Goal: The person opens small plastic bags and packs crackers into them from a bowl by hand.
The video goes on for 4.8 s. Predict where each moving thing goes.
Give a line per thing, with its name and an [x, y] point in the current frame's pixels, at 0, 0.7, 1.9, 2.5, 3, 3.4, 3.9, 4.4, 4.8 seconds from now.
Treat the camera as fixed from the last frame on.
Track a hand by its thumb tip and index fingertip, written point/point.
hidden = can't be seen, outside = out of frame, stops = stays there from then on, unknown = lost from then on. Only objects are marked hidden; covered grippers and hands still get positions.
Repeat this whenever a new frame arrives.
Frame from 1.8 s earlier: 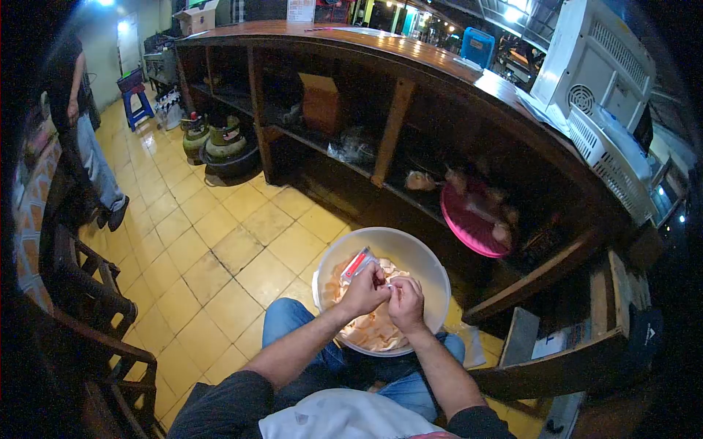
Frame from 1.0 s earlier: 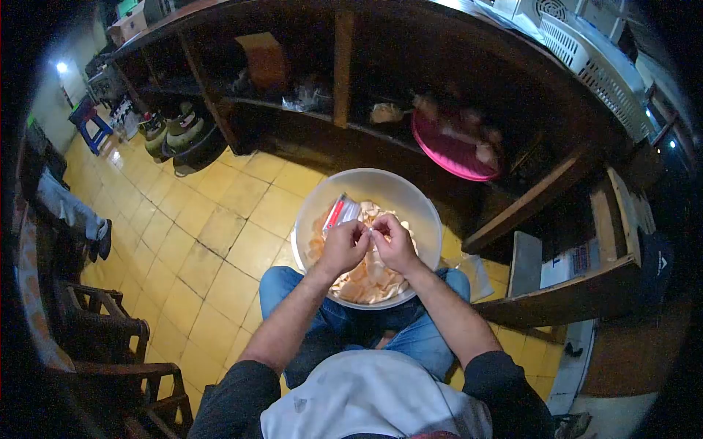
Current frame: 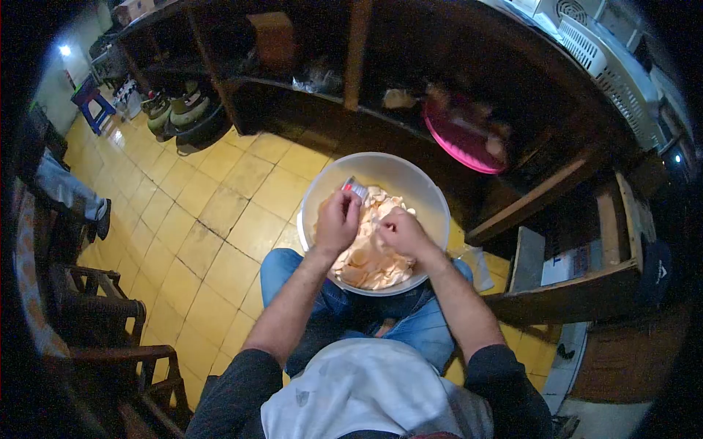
red and white packet of plastic bags: [354, 191] [347, 201] [371, 214] [365, 210] [372, 217] [352, 212] [363, 209] [361, 203] [370, 205]
small clear plastic bag: hidden hidden hidden hidden hidden hidden [371, 228] [376, 220] [385, 245]
left hand: [355, 200]/[353, 201] [309, 192]/[313, 193] [363, 197]/[387, 207] [368, 208]/[368, 186] [373, 232]/[369, 200] [347, 197]/[363, 194] [367, 203]/[360, 186] [368, 218]/[366, 195] [364, 215]/[357, 188]
right hand: [383, 226]/[383, 228] [355, 197]/[356, 186] [382, 193]/[381, 185] [381, 231]/[383, 219] [393, 220]/[397, 216] [382, 230]/[386, 211] [382, 231]/[383, 230] [389, 223]/[388, 227] [382, 216]/[377, 216]

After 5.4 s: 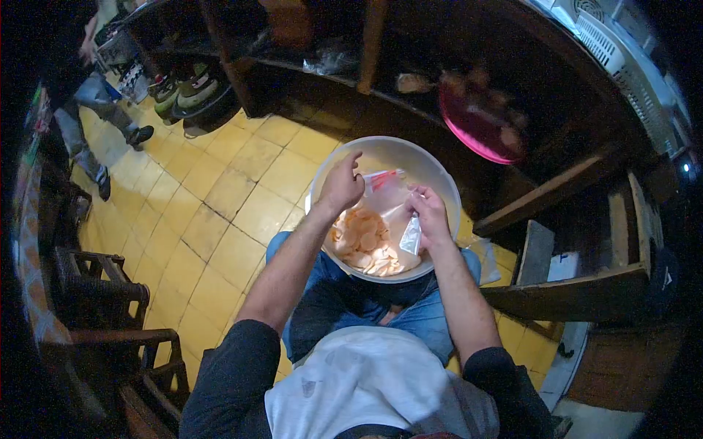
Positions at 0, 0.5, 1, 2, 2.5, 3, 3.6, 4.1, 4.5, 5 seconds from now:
small clear plastic bag: [400, 217] [394, 217] [373, 185] [389, 221] [391, 222] [397, 213] [393, 198] [393, 215] [396, 197] [375, 207]
left hand: [361, 170]/[357, 154] [379, 202]/[380, 199] [332, 165]/[335, 169] [397, 209]/[397, 210] [385, 210]/[381, 209] [386, 212]/[379, 212] [383, 204]/[387, 197] [384, 201]/[382, 192] [388, 207]/[388, 208] [374, 203]/[377, 197]
right hand: [411, 194]/[409, 188] [409, 197]/[407, 187] [419, 190]/[415, 186] [387, 222]/[402, 225] [390, 209]/[402, 214] [404, 201]/[407, 205] [401, 206]/[392, 206] [406, 222]/[397, 216] [409, 202]/[406, 202] [392, 211]/[395, 205]

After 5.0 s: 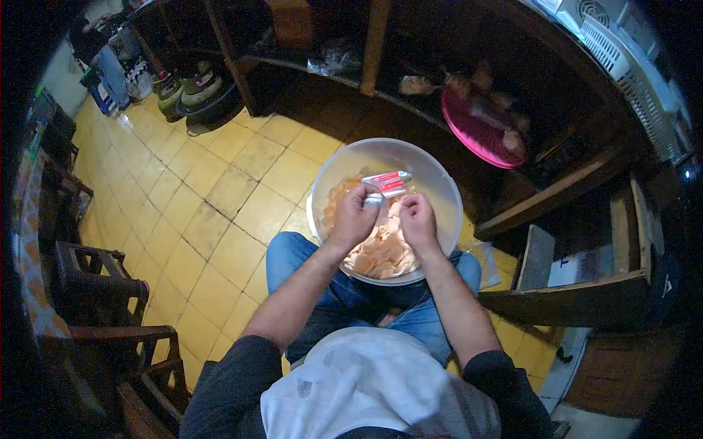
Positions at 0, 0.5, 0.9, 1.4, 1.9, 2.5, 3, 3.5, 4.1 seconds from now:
small clear plastic bag: [377, 209] [375, 212] [360, 196] [362, 193] [364, 194] [368, 210] [366, 208] [370, 209] [372, 210]
handful of pale orange crackers: hidden hidden hidden [408, 245] [406, 222] [379, 207] [371, 207] [375, 210] hidden
left hand: [376, 205]/[378, 199] [378, 211]/[374, 211] [352, 192]/[352, 186] [355, 187]/[358, 183] [357, 189]/[359, 183] [368, 191]/[375, 194] [371, 199]/[373, 195] [376, 203]/[377, 195] [375, 201]/[383, 194]
right hand: [394, 213]/[397, 208] [389, 248]/[386, 237] [407, 207]/[406, 201] [406, 266]/[404, 240] [403, 233]/[405, 220] [377, 211]/[381, 198] [373, 214]/[378, 201] [377, 210]/[381, 201] [384, 206]/[389, 203]

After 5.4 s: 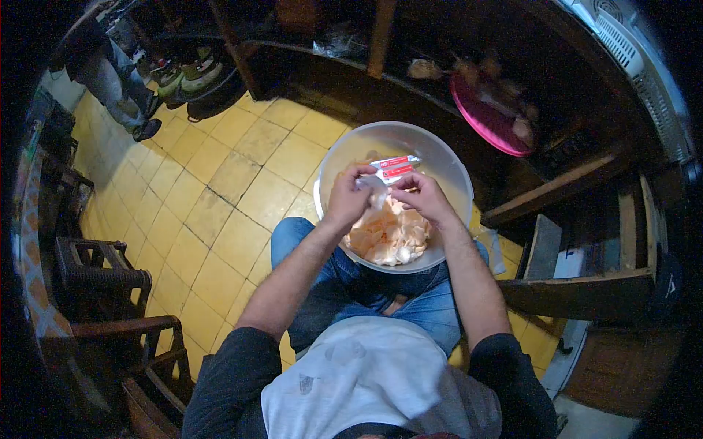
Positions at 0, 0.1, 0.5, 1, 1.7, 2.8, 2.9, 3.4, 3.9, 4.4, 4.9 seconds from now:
small clear plastic bag: [376, 191] [368, 189] [375, 186] [378, 196] [383, 196] [383, 203] [384, 199] [372, 193] [363, 178] [380, 192] [384, 197]
handful of pale orange crackers: hidden hidden [396, 227] [395, 203] [397, 193] [400, 187] [398, 190] hidden hidden hidden hidden
handful of pale orange crackers: hidden hidden hidden hidden hidden hidden hidden hidden [377, 237] [402, 185] [397, 188]
left hand: [376, 186]/[376, 173] [360, 170]/[363, 165] [363, 169]/[361, 169] [376, 177]/[377, 179] [390, 190]/[395, 181] [388, 193]/[392, 180] [391, 193]/[394, 179] [370, 179]/[372, 170] [347, 166]/[350, 161] [383, 185]/[388, 177] [386, 188]/[392, 176]
right hand: [394, 195]/[397, 187] [392, 216]/[395, 199] [391, 239]/[392, 222] [392, 209]/[386, 195] [388, 198]/[392, 181] [395, 190]/[400, 175] [395, 189]/[400, 178] [387, 194]/[387, 187] [382, 252]/[374, 237] [394, 184]/[403, 173] [389, 190]/[396, 178]

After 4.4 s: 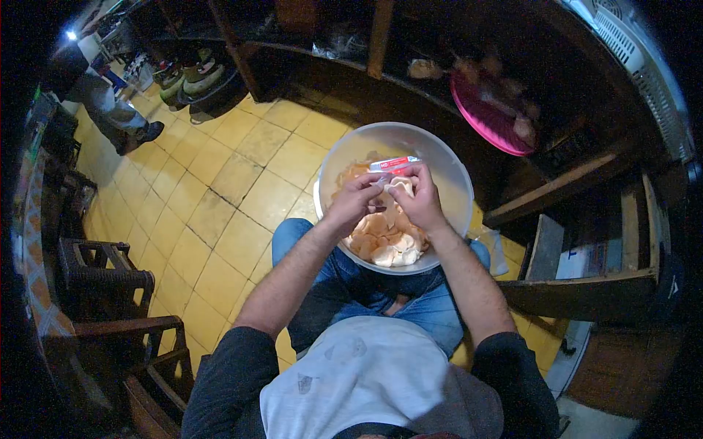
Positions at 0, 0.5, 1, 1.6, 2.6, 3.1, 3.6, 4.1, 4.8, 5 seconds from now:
small clear plastic bag: [379, 193] [383, 198] [386, 204] [389, 206] [390, 192] [392, 197] [391, 197] [385, 200] [395, 194] [381, 200]
left hand: [382, 186]/[387, 178] [385, 190]/[391, 177] [392, 195]/[393, 189] [391, 197]/[393, 196] [390, 204]/[385, 182] [402, 207]/[394, 169] [397, 212]/[402, 198] [398, 216]/[398, 195] [413, 194]/[417, 191] [386, 175]/[396, 184]
right hand: [393, 185]/[402, 174] [388, 191]/[395, 179] [393, 194]/[403, 182] [390, 199]/[401, 198] [446, 160]/[452, 158] [402, 194]/[399, 187] [407, 168]/[400, 144] [434, 129]/[436, 118] [397, 160]/[407, 165] [428, 149]/[427, 150]

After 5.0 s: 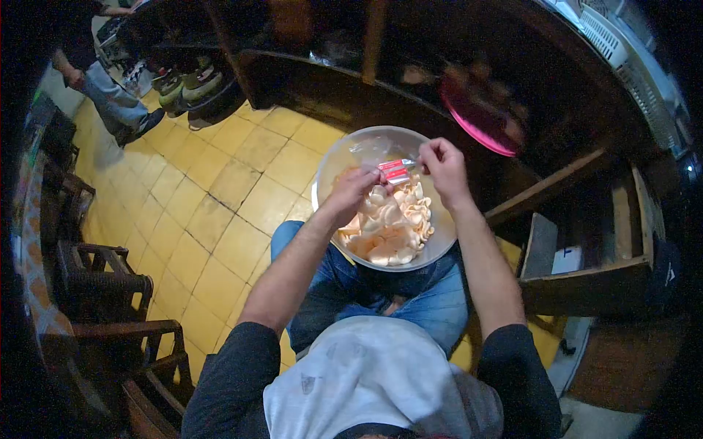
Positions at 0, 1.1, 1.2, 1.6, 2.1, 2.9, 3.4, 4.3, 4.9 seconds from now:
small clear plastic bag: [377, 198] [418, 211] [412, 177] [359, 172] [387, 179] [388, 207] [401, 204] [395, 205] [394, 204]
left hand: [381, 174]/[391, 183] [416, 223]/[417, 203] [403, 215]/[399, 190] [375, 181]/[391, 188] [380, 207]/[381, 206] [385, 194]/[382, 192] [397, 193]/[392, 188] [391, 186]/[379, 176] [390, 187]/[384, 188]
right hand: [420, 149]/[420, 150] [427, 220]/[431, 218] [428, 188]/[429, 197] [382, 207]/[385, 211] [390, 214]/[390, 212] [391, 191]/[393, 191] [400, 178]/[403, 179] [393, 186]/[388, 188] [397, 180]/[393, 178]

